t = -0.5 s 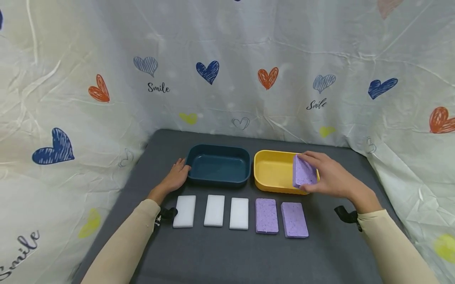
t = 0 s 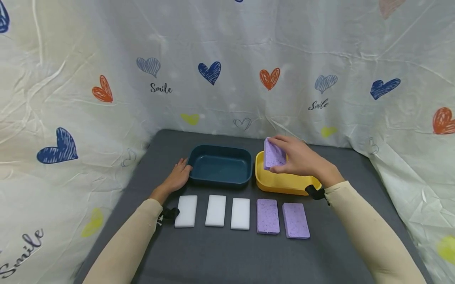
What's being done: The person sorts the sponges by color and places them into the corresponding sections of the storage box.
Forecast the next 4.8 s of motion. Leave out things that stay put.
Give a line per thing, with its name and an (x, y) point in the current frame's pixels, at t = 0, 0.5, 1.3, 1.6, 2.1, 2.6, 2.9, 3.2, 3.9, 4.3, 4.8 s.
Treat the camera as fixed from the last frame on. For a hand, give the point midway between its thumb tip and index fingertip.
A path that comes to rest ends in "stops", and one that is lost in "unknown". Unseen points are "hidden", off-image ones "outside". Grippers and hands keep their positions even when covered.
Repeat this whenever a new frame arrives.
purple sponge: (274, 155) (251, 154) (233, 164) stops
right hand: (255, 154) (232, 152) (216, 164) (215, 166) (215, 169) (214, 164) (216, 159) (217, 158) (225, 160) (232, 165) (241, 172)

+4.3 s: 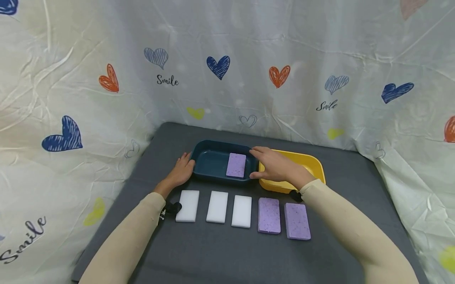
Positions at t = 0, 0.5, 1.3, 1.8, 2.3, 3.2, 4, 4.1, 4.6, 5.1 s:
purple sponge: (269, 215) (269, 215) (269, 215) (269, 215) (269, 215) (268, 215) (269, 213) (269, 212) (267, 207) (263, 198)
right hand: (236, 163) (246, 170) (252, 187) (252, 199) (250, 212) (250, 214) (251, 210) (251, 210) (249, 206) (245, 198)

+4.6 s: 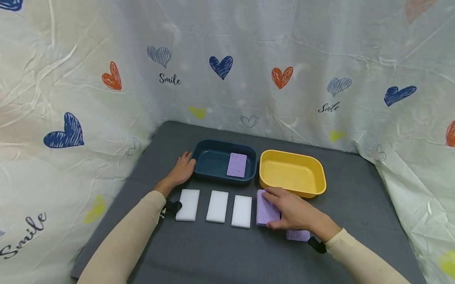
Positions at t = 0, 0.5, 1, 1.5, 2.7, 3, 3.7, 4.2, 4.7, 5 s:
purple sponge: (267, 208) (263, 199) (257, 187) (248, 175) (235, 155) (229, 154) (224, 153) (221, 152) (215, 158) (214, 159)
right hand: (250, 206) (246, 198) (239, 186) (231, 175) (218, 156) (214, 154) unknown

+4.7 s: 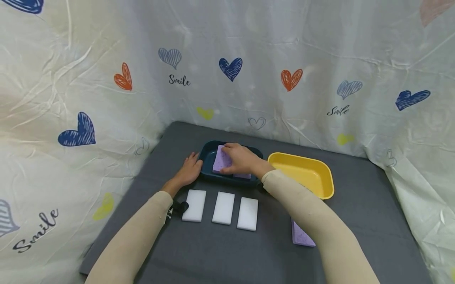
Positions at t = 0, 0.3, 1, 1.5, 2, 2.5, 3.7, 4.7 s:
right hand: (208, 159) (206, 161) (207, 163) (208, 164) (210, 162) (212, 161) (224, 170) (246, 188)

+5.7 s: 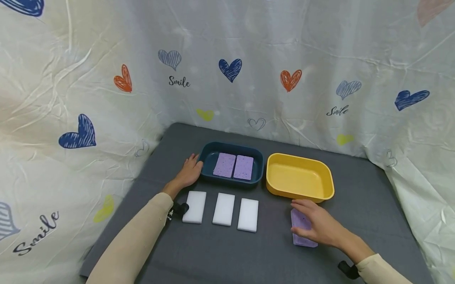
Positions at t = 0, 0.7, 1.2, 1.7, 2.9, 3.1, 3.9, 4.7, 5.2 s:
purple sponge: (304, 227) (305, 226) (300, 223) (290, 216) (268, 186) (265, 180) (248, 159) (239, 158) (235, 162)
right hand: (275, 214) (286, 224) (281, 221) (271, 213) (252, 186) (249, 179) (233, 159) (223, 157) (221, 162)

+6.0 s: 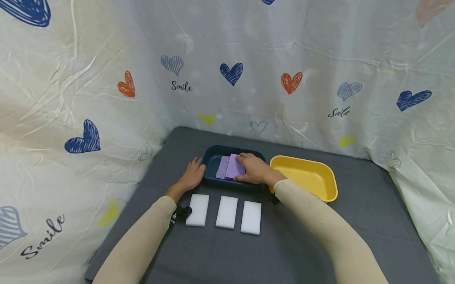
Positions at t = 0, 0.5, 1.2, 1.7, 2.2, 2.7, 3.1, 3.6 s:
left hand: (192, 160) (192, 160) (193, 159) (190, 155) (190, 158) (190, 179) (193, 193) (192, 204)
right hand: (222, 167) (222, 165) (235, 155) (249, 153) (273, 155) (294, 163) (309, 164) (312, 166)

